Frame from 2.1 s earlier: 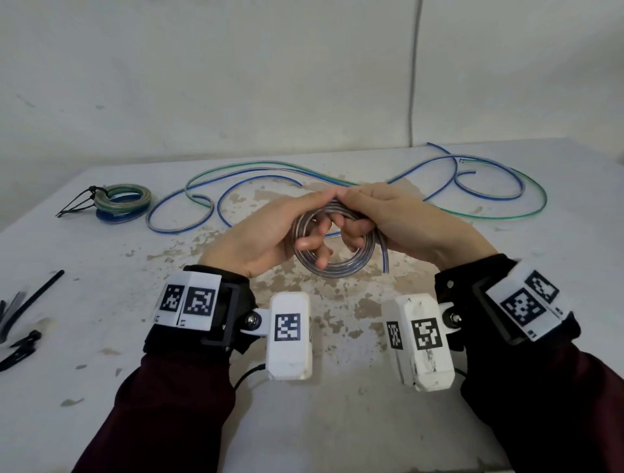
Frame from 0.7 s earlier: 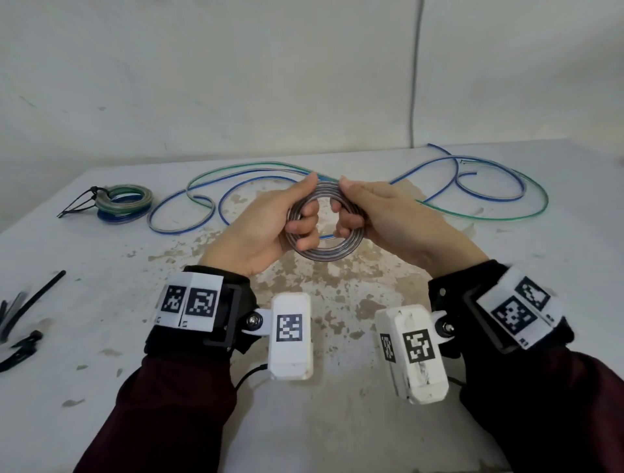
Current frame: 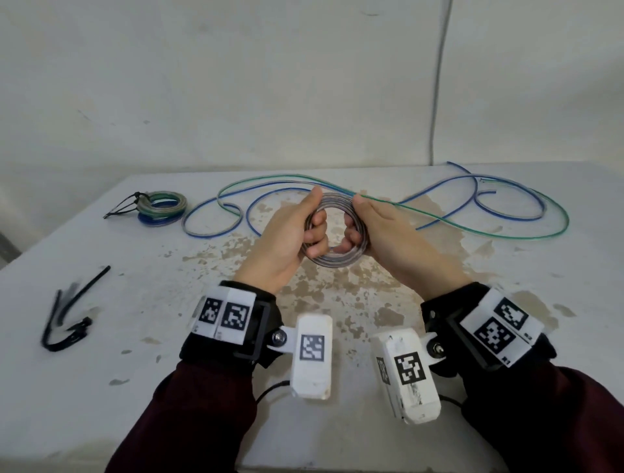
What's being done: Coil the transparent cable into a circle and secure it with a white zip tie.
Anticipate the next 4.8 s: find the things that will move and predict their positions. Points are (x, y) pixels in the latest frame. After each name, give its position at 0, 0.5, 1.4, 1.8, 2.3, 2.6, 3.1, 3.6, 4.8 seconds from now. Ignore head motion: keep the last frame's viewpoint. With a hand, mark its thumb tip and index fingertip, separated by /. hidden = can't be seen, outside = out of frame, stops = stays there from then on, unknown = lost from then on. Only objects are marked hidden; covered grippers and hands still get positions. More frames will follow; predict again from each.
coiled transparent cable: (335, 260) (198, 252) (180, 266) (194, 263) (198, 257) (252, 227) (356, 225) (334, 258) (335, 267)
black zip tie: (84, 290) (84, 278) (85, 260) (91, 264) (95, 253) (184, 193) (326, 193) (308, 222) (330, 234)
left hand: (321, 186)/(318, 223) (119, 250)/(116, 256) (68, 277)/(65, 283) (96, 245)/(97, 251) (104, 240)/(104, 234) (189, 208)/(185, 203) (323, 213)/(330, 216) (312, 219)/(321, 219) (330, 221)/(337, 225)
right hand: (356, 193)/(344, 222) (223, 215)/(209, 240) (204, 229)/(189, 252) (217, 229)/(202, 251) (222, 224)/(207, 246) (277, 197)/(265, 215) (372, 190)/(367, 212) (343, 218)/(342, 244) (340, 221)/(342, 249)

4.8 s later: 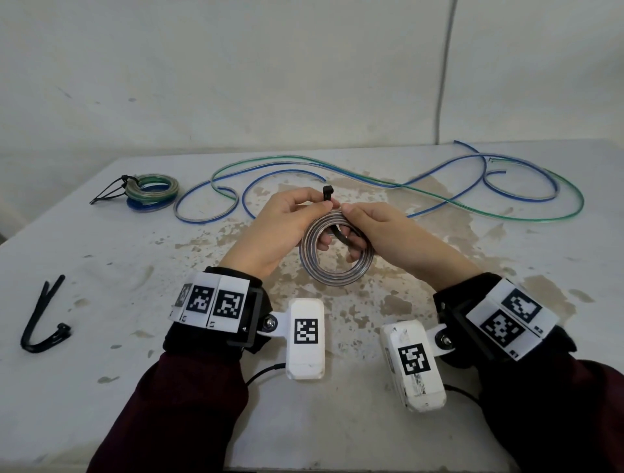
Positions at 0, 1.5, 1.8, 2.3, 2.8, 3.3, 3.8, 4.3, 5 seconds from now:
coiled transparent cable: (336, 253) (320, 253) (317, 252) (319, 252) (324, 263) (329, 278) (339, 286) (342, 267) (347, 268)
black zip tie: (331, 216) (336, 219) (334, 217) (336, 214) (344, 220) (355, 238) (365, 226) (361, 196) (361, 192)
left hand: (331, 203)/(339, 207) (320, 197)/(334, 186) (317, 195)/(330, 185) (320, 194)/(335, 186) (332, 206)/(351, 211) (350, 226)/(371, 224) (351, 228)/(373, 239) (344, 214)/(351, 224) (344, 210)/(365, 224)
right hand: (342, 202)/(345, 233) (337, 202)/(344, 229) (334, 203)/(339, 230) (336, 199)/(341, 225) (337, 196)/(340, 222) (348, 201)/(354, 217) (460, 153)/(450, 166) (353, 196)/(363, 202) (351, 198)/(363, 201)

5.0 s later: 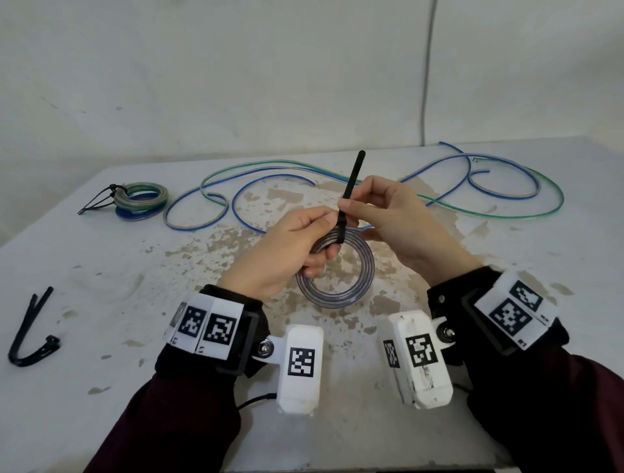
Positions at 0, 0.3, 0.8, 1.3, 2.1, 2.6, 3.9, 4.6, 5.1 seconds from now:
coiled transparent cable: (335, 270) (329, 277) (332, 273) (331, 275) (338, 260) (196, 193) (152, 196) stops
black zip tie: (347, 195) (343, 197) (345, 193) (354, 189) (348, 171) (150, 157) (85, 197) (107, 202) (107, 202)
transparent cable with blue stripe: (242, 220) (242, 220) (242, 220) (242, 220) (242, 220) (242, 220) (242, 220) (277, 225) (396, 106)
left hand: (331, 214)/(352, 227) (327, 220)/(346, 233) (342, 213)/(355, 233) (348, 215)/(352, 234) (325, 204)/(344, 218) (168, 179)/(175, 188) (128, 177)/(130, 188) (193, 211)/(203, 206) (295, 197)/(302, 208)
right hand: (337, 201)/(349, 204) (333, 207)/(346, 206) (334, 204)/(348, 207) (339, 202)/(356, 206) (328, 184)/(337, 183) (229, 197)/(223, 198) (205, 218)/(195, 220) (255, 221)/(253, 223) (381, 97)/(372, 121)

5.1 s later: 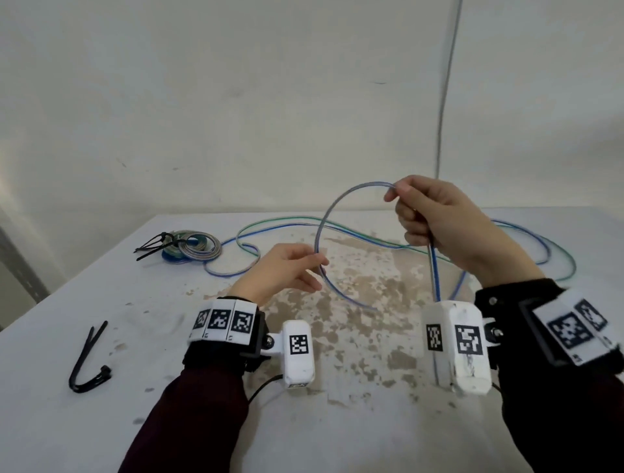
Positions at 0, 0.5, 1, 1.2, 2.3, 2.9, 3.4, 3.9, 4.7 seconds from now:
transparent cable with blue stripe: (409, 195) (404, 211) (402, 295) (388, 289) (376, 254) (379, 298) (389, 270) (384, 263) (373, 271)
left hand: (323, 255)/(327, 264) (332, 232)/(341, 239) (371, 250)/(375, 260) (361, 248)/(368, 253) (335, 238)/(340, 241) (360, 256)/(367, 272) (347, 242)/(346, 259) (345, 235)/(344, 252) (355, 236)/(360, 262)
right hand: (398, 184)/(390, 202) (410, 213)/(395, 227) (377, 248)/(374, 268) (386, 229)/(373, 264) (372, 245)/(357, 254) (370, 250)/(361, 270) (375, 236)/(366, 264) (376, 233)/(362, 257) (382, 229)/(373, 257)

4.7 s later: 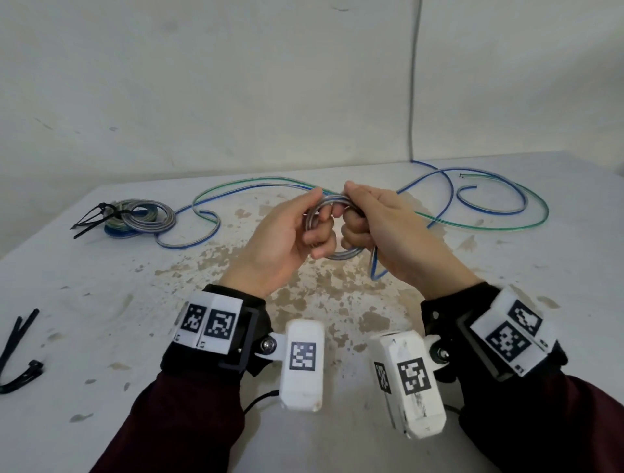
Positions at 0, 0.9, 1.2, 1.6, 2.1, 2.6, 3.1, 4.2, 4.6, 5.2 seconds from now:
transparent cable with blue stripe: (333, 226) (319, 209) (327, 230) (323, 236) (310, 221) (313, 221) (315, 225) (306, 202) (290, 190) (250, 182)
left hand: (316, 189)/(322, 219) (290, 173)/(300, 204) (317, 189)/(311, 224) (317, 192)/(322, 228) (297, 180)/(299, 218) (301, 181)/(296, 217) (299, 183)/(299, 225) (279, 169)/(281, 202) (249, 158)/(263, 193) (203, 159)/(221, 189)
right hand: (347, 179)/(337, 212) (339, 186)/(323, 214) (329, 197)/(318, 230) (329, 198)/(329, 227) (330, 198)/(324, 219) (327, 197)/(304, 226) (333, 189)/(334, 219) (333, 191)/(312, 225) (324, 193)/(294, 211) (328, 229)/(335, 259)

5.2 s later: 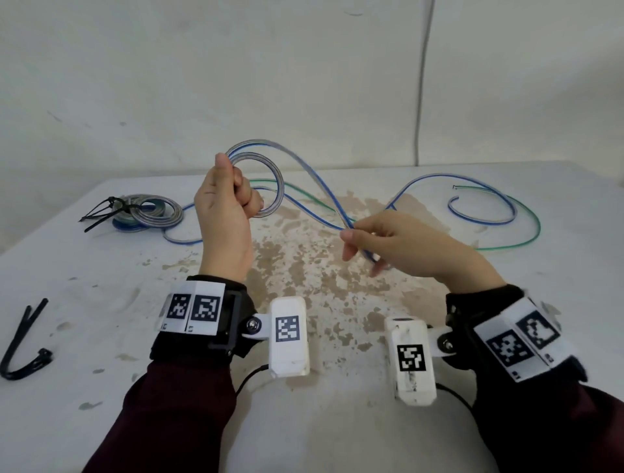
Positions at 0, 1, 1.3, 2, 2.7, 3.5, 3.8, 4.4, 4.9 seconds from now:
transparent cable with blue stripe: (263, 180) (329, 236) (335, 224) (346, 228) (348, 234) (338, 232) (335, 212) (352, 250) (336, 214)
left hand: (217, 157)/(234, 187) (325, 203)/(316, 232) (319, 184)/(311, 216) (327, 194)/(334, 222) (336, 198)/(338, 224) (322, 192)/(324, 217) (306, 178)/(318, 205) (345, 207)/(347, 232) (308, 181)/(318, 207)
right hand: (337, 229)/(343, 259) (347, 189)/(341, 177) (350, 188)/(328, 225) (355, 187)/(367, 216) (355, 190)/(354, 219) (348, 189)/(336, 217) (357, 184)/(329, 208) (353, 203)/(356, 233) (355, 182)/(339, 206)

